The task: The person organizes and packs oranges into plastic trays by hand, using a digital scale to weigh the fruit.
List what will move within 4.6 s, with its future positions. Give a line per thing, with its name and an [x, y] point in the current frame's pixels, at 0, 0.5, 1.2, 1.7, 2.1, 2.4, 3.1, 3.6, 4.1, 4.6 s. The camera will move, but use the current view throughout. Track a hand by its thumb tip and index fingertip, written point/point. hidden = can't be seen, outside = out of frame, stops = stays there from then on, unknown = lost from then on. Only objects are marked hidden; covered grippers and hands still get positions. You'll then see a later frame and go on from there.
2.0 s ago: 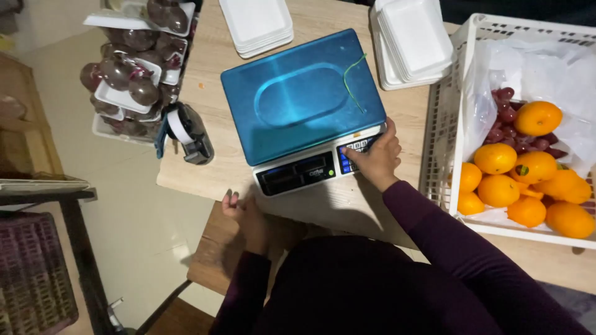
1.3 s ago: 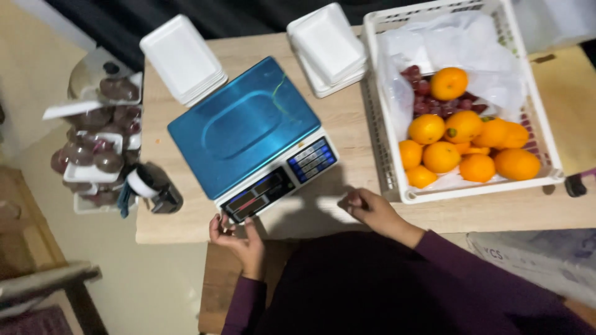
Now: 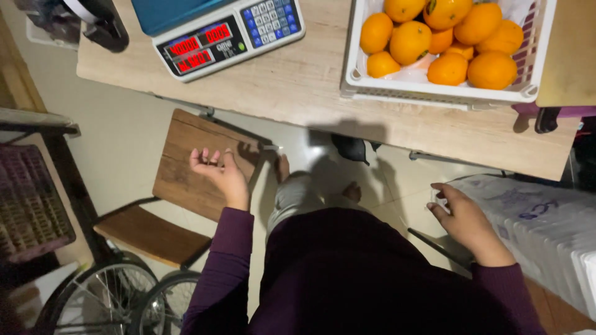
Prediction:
orange with black and yellow sticker: outside outside outside outside outside [437, 70] hidden hidden [443, 58] [443, 58]
left hand: [226, 154]/[199, 153] [184, 122]/[151, 116] [191, 90]/[159, 85] [199, 90]/[196, 87] [192, 115]/[186, 111] [210, 96]/[199, 89] [179, 132]/[163, 125] [170, 177]/[159, 178] [164, 135]/[151, 129] [165, 135]/[152, 128]
right hand: [431, 206]/[432, 186] [329, 166]/[334, 149] [342, 109]/[335, 88] outside outside [423, 88]/[424, 56] outside outside [290, 9]/outside [289, 19]/[312, 5]

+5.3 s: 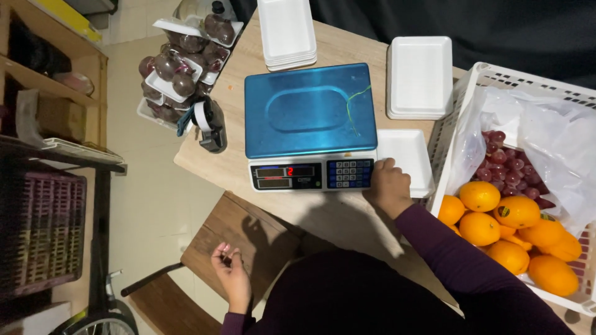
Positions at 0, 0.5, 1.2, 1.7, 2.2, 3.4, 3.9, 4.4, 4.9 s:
large white foam tray: [421, 75] [421, 75] [422, 59] [415, 53] [302, 98] [304, 106] [309, 106] [306, 109] [310, 112]
left hand: [234, 252]/[225, 244] [235, 243]/[226, 235] [222, 272]/[213, 267] [224, 265]/[214, 259] [222, 266]/[213, 261] [245, 249]/[234, 240] [296, 138]/[313, 119] [302, 146]/[313, 122] [458, 248]/[457, 223]
right hand: [367, 191]/[381, 170] [372, 182]/[383, 164] [400, 93]/[412, 89] [464, 56]/[463, 56] [355, 127]/[343, 113] unknown

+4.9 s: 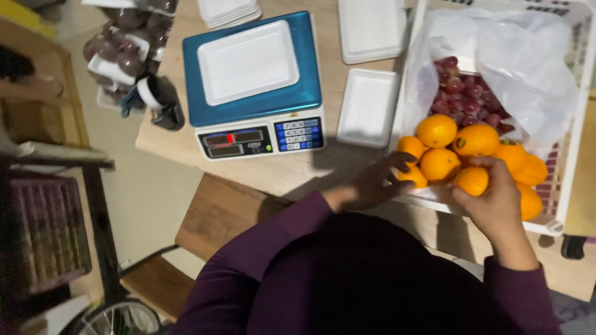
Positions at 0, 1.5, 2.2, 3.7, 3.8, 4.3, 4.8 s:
orange with black and yellow sticker: [472, 181] [459, 181] [439, 189] stops
plain orange: [440, 165] [440, 165] [267, 68] [221, 69] stops
orange with dark sticker: [476, 140] [476, 140] [476, 140] [388, 144] [371, 135] [271, 46] [270, 50]
plain orange: [437, 130] [437, 130] [437, 130] [437, 130] [437, 130] [437, 130] [448, 157]
left hand: [410, 181]/[412, 157] [414, 198]/[409, 176] [279, 63]/[258, 60] [396, 167]/[381, 101] [380, 154]/[363, 95] [282, 52]/[256, 24] [232, 76]/[207, 37]
right hand: [452, 188]/[474, 161] [424, 171]/[456, 165] [479, 181]/[495, 160] [386, 165]/[411, 130] [399, 158]/[424, 122] [529, 192]/[544, 179] [446, 178]/[465, 145]

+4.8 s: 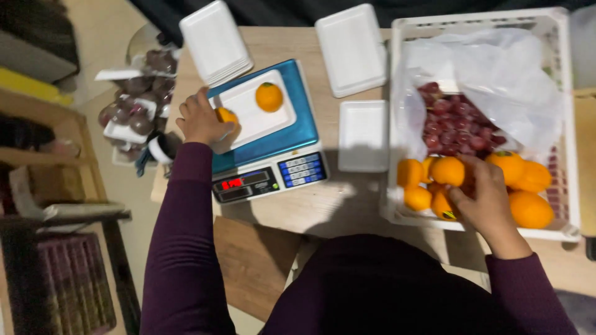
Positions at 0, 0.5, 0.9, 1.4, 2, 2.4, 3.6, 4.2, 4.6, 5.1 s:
plain orange: [224, 120] [219, 109] [224, 109] stops
plain orange: [449, 171] [434, 172] [429, 172] [333, 180] [251, 118] [251, 119] [258, 117] [260, 117] [260, 120] [259, 115]
left hand: [234, 122]/[208, 91] [235, 124]/[212, 94] [279, 126]/[259, 90] [361, 187]/[358, 168] [266, 127]/[234, 97] [182, 134]/[156, 127] [260, 114]/[248, 112] [259, 102]/[252, 116] [266, 129]/[238, 103] [219, 140]/[199, 121]
right hand: [452, 190]/[464, 157] [444, 181]/[461, 153] [450, 171]/[466, 154] [394, 177]/[391, 162] [471, 173]/[476, 160] [488, 163]/[489, 148] [497, 174]/[503, 159] [486, 172]/[489, 163] [403, 146]/[398, 133] [256, 126]/[269, 80]

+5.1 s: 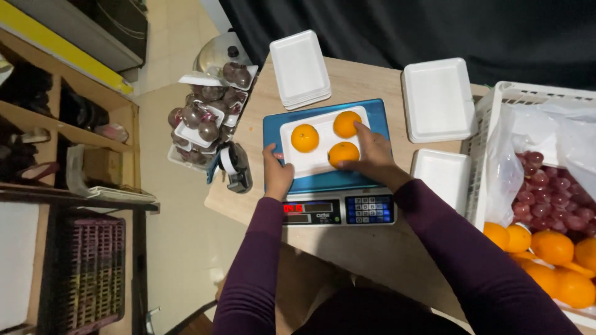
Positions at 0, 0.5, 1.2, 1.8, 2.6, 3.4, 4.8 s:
large white foam tray: [325, 142] [351, 201] [388, 266] stops
plain orange: [304, 138] [333, 193] [372, 256] [369, 258] [369, 250] [368, 250] [364, 246]
orange with dark sticker: [347, 124] [382, 193] [428, 272] [416, 286] stops
plain orange: [344, 155] [375, 226] [409, 288] [397, 287] [383, 280] [383, 279] [370, 282]
plain orange: [495, 236] [495, 236] [495, 236] [495, 236] [495, 236] [495, 236] [396, 292]
left hand: [287, 168]/[272, 145] [306, 218]/[295, 192] [335, 252]/[327, 241] [318, 245]/[309, 231] [365, 264]/[368, 240] [361, 258]/[368, 239] [366, 295]/[380, 277]
right hand: [337, 165]/[356, 122] [370, 240]/[396, 203] [406, 293]/[435, 273] [390, 299]/[405, 270] [386, 285]/[394, 270] [439, 279]/[444, 264] [392, 307]/[407, 280]

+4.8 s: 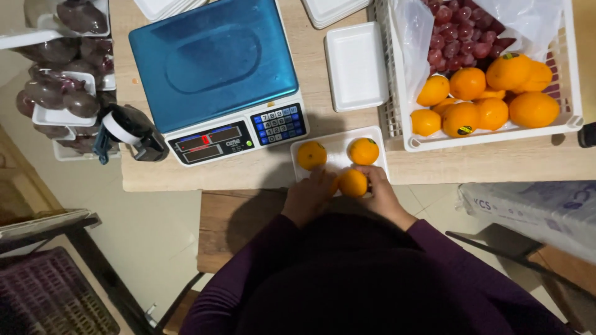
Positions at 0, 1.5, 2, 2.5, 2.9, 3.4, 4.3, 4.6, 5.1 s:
orange with black and yellow sticker: [460, 120] [462, 116] [476, 117] [379, 175] [371, 173] [371, 172] [371, 171] [363, 175] [366, 174]
orange with dark sticker: [363, 152] [363, 152] [363, 152] [363, 152] [363, 152] [363, 152] [363, 152] [363, 152] [302, 160]
plain orange: [326, 183] [317, 182] stops
left hand: [326, 197]/[333, 175] [324, 196]/[312, 161] [322, 191]/[303, 160] [321, 191]/[299, 160] [323, 191]/[300, 159] [312, 194]/[287, 169] [299, 189]/[281, 164] [290, 183]/[281, 168] [272, 193]/[266, 182]
right hand: [353, 197]/[359, 167] [457, 120]/[470, 98] [483, 139]/[497, 105] [380, 177]/[382, 159] [378, 168]/[374, 157] [342, 195]/[353, 165] [385, 181]/[382, 156] [363, 164]/[362, 152] [341, 165]/[341, 133]

